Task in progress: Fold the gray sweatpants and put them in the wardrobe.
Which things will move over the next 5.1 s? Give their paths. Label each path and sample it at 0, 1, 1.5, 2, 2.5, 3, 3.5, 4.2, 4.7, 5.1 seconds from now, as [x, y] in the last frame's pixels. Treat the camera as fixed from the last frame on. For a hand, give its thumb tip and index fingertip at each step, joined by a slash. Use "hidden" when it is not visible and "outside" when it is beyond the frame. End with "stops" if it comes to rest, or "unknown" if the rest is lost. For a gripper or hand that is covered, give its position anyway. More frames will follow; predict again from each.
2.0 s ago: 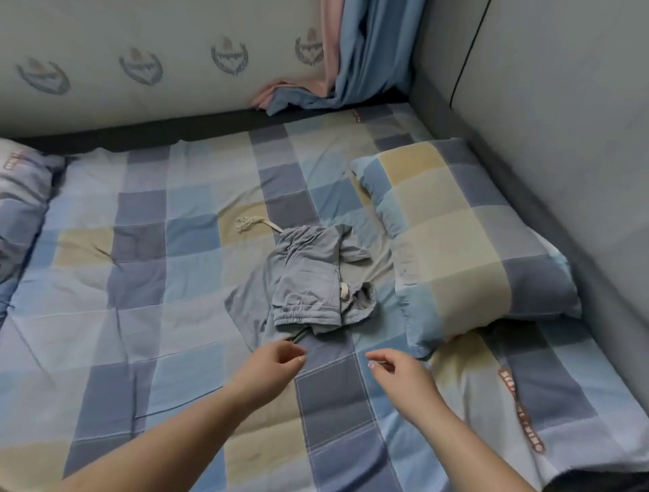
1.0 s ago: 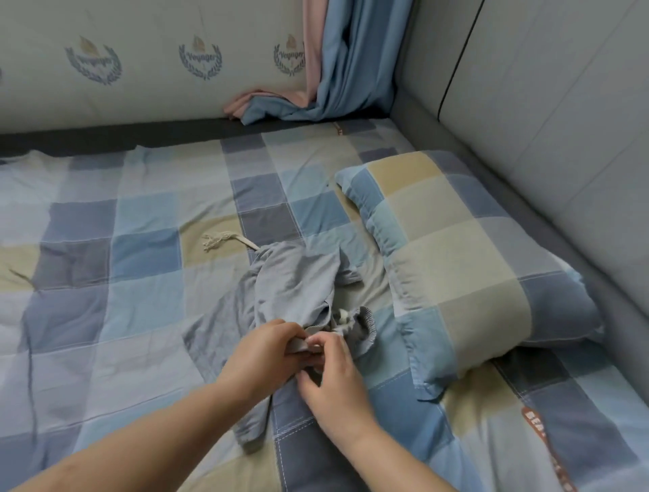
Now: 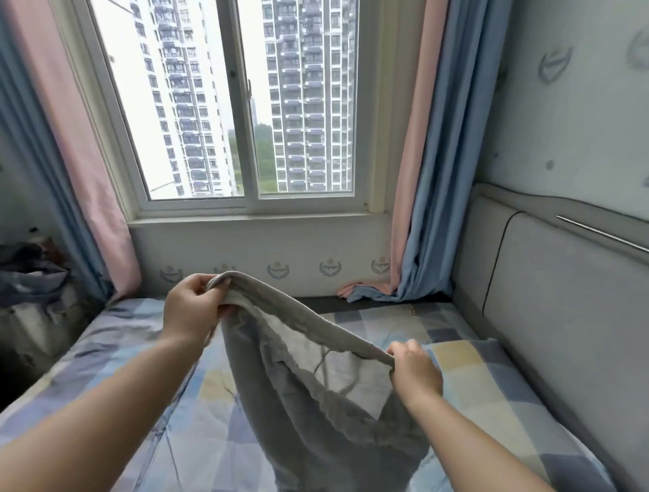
light gray sweat shorts: [319, 401] outside [231, 484] [243, 410] outside outside outside outside outside outside
left hand: [227, 281]/[227, 282] outside/[6, 469] [104, 414]/[119, 403] [118, 435]/[121, 426] outside outside outside outside outside outside
right hand: [402, 360]/[389, 355] [336, 450]/[317, 448] [326, 386]/[328, 376] [332, 422]/[322, 407] outside outside outside outside outside/[260, 476] outside

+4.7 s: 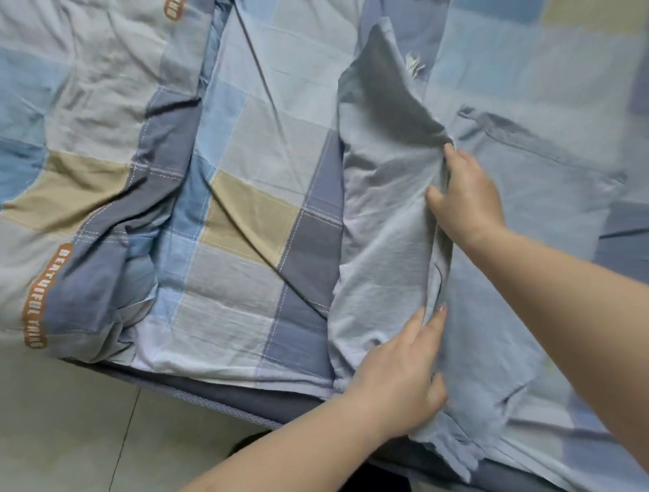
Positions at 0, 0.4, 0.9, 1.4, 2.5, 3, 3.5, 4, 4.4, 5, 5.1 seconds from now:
light gray sweat shorts: [436, 264] [466, 269] [470, 278] [473, 281] [457, 345] [520, 311] [497, 259] [495, 263] [511, 261] stops
left hand: [438, 368]/[443, 298] [525, 428]/[551, 368] [519, 447]/[553, 393] [539, 448]/[546, 379] [358, 441]/[356, 428] [443, 260]/[447, 271] [411, 243]/[396, 241] [365, 272]/[362, 276] [437, 214]/[436, 211] [508, 208]/[521, 177] [500, 241]/[522, 201]
right hand: [431, 181]/[450, 138] [575, 256]/[606, 225] [569, 216]/[574, 187] [573, 283]/[596, 267] outside/[445, 489] [634, 332]/[623, 334] [566, 309]/[558, 311] [555, 372]/[560, 382] [582, 278]/[576, 268] [545, 232]/[556, 197] [498, 248]/[518, 210]

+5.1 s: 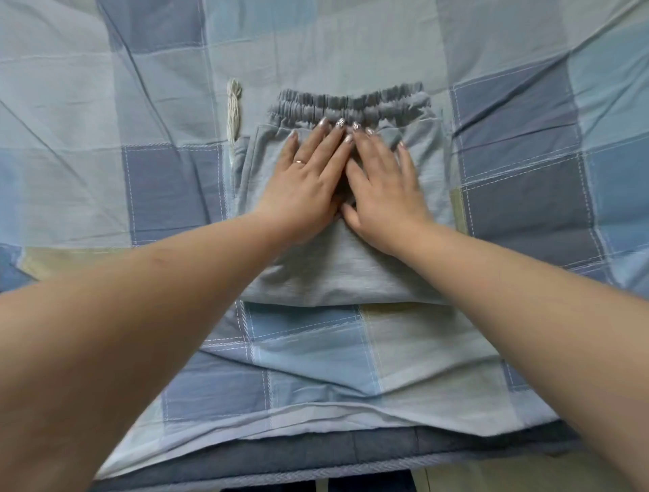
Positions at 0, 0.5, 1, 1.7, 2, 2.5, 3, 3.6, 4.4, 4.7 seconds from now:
light gray sweat shorts: [343, 203] [343, 203] [348, 215] hidden hidden hidden hidden hidden hidden hidden
left hand: [342, 189]/[343, 136] [279, 214]/[250, 168] [299, 194]/[283, 200] unknown
right hand: [343, 198]/[346, 147] [403, 219]/[430, 164] [404, 192]/[408, 192] unknown

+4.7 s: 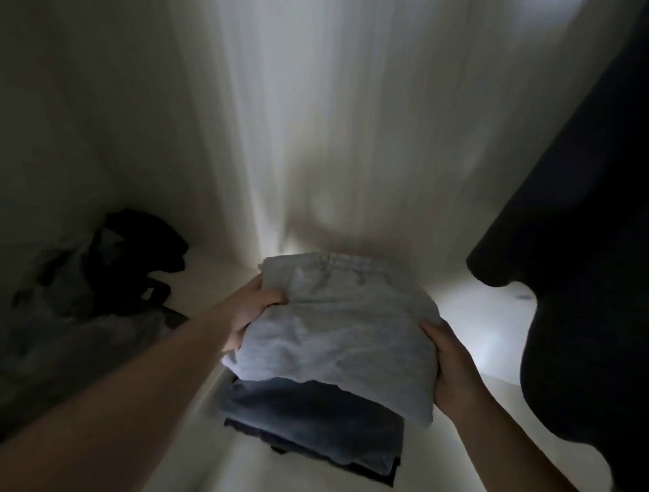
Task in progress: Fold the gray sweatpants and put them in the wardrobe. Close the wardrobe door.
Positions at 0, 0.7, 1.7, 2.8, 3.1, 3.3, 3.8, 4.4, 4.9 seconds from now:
light gray sweat shorts: [340, 330] [335, 351] hidden hidden hidden hidden hidden hidden hidden
left hand: [291, 301]/[292, 273] [278, 360]/[258, 315] outside/[202, 486] unknown
right hand: [418, 320]/[407, 310] [386, 395]/[392, 376] outside/[315, 490] unknown

